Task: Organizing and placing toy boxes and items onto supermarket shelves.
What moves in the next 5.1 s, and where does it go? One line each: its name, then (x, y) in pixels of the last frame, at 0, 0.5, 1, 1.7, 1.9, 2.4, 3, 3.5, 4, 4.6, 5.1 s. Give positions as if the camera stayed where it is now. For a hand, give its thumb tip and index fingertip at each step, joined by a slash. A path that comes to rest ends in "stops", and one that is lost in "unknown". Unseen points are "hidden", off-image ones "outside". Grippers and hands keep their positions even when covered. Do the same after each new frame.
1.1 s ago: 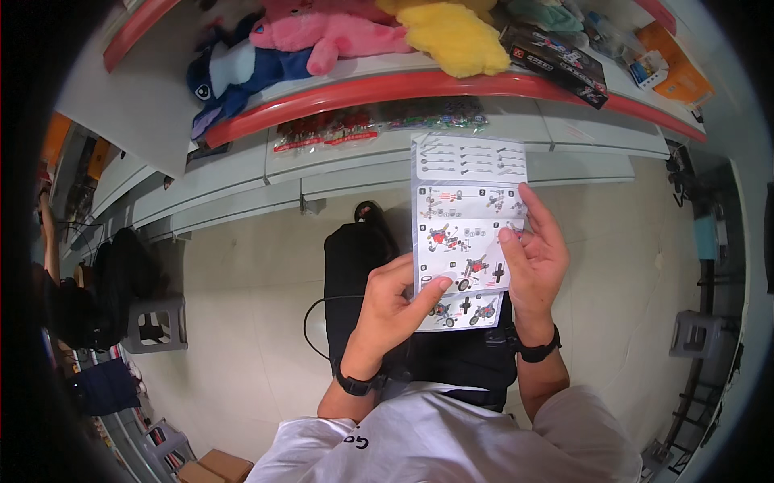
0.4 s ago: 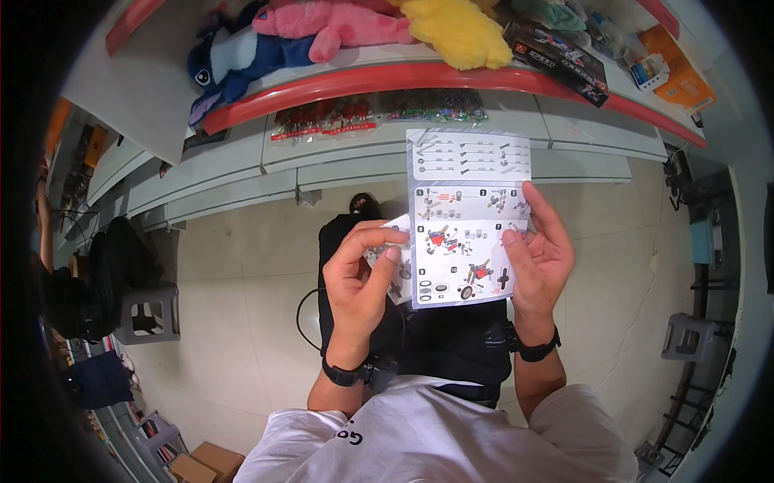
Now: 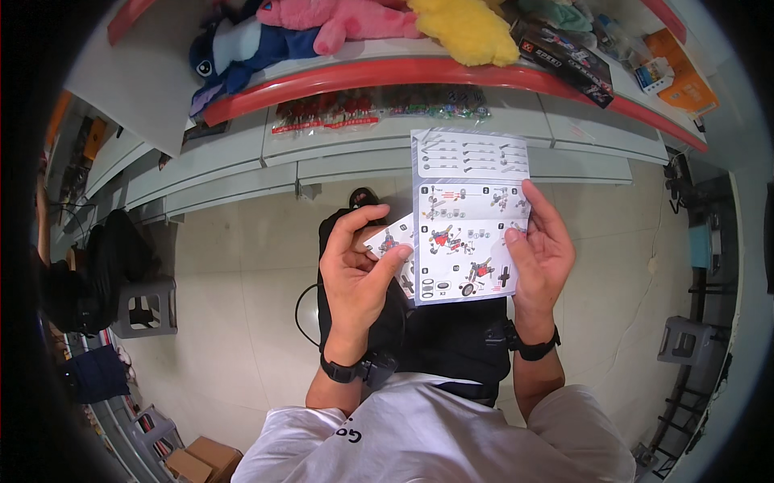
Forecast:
unfolded instruction sheet: (469, 216) (459, 220) (457, 221) (548, 202) (542, 205) (527, 208) (525, 208) (525, 208) (519, 205) (505, 205) (500, 203)
folded motorcycle instruction sheet: (395, 248) (392, 249) (393, 252) (420, 240) (420, 242) (419, 245) (406, 236) (406, 235) (406, 236) stops
left hand: (406, 244)/(382, 206) (403, 244)/(387, 216) (402, 243)/(385, 221) (391, 227)/(380, 216) (392, 230)/(381, 217) (393, 231)/(383, 217) (384, 228)/(374, 209) (382, 226)/(373, 207) (382, 224)/(372, 206) (377, 221)/(372, 205) (366, 219)/(369, 204)
right hand: (512, 226)/(529, 180) (501, 228)/(514, 180) (499, 226)/(511, 180) (574, 218)/(589, 186) (571, 218)/(585, 188) (559, 218)/(570, 188) (557, 215)/(569, 187) (556, 216)/(557, 197) (550, 214)/(553, 192) (538, 216)/(541, 191) (535, 211)/(537, 187)

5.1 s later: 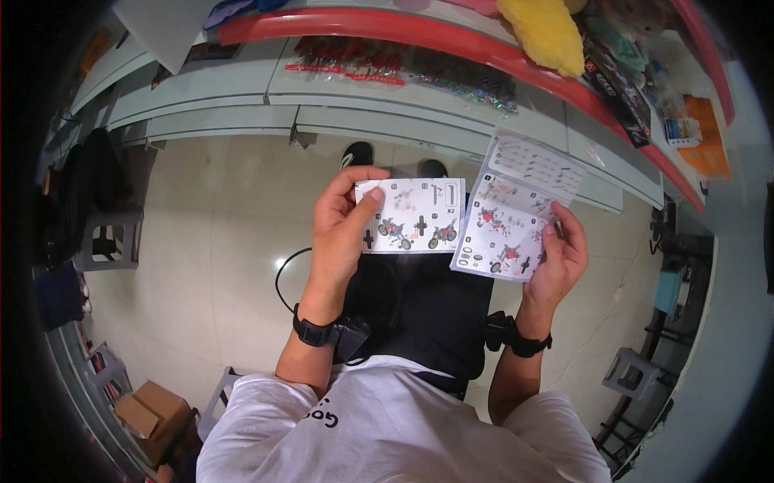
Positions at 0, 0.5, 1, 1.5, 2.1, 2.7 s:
unfolded instruction sheet: (515, 206) (515, 204) (505, 246) (517, 310) (465, 294) (489, 304)
folded motorcycle instruction sheet: (411, 215) (410, 201) (412, 219) (425, 214) (451, 218) (434, 248)
left hand: (379, 188)/(385, 173) (385, 190)/(384, 165) (374, 178)/(380, 184) (378, 189)/(387, 200) (410, 214)/(419, 218) (403, 225)/(412, 197)
right hand: (549, 225)/(556, 201) (549, 225)/(556, 205) (546, 229)/(552, 225) (518, 248)/(501, 228) (477, 223)/(470, 211) (480, 244)/(468, 241)

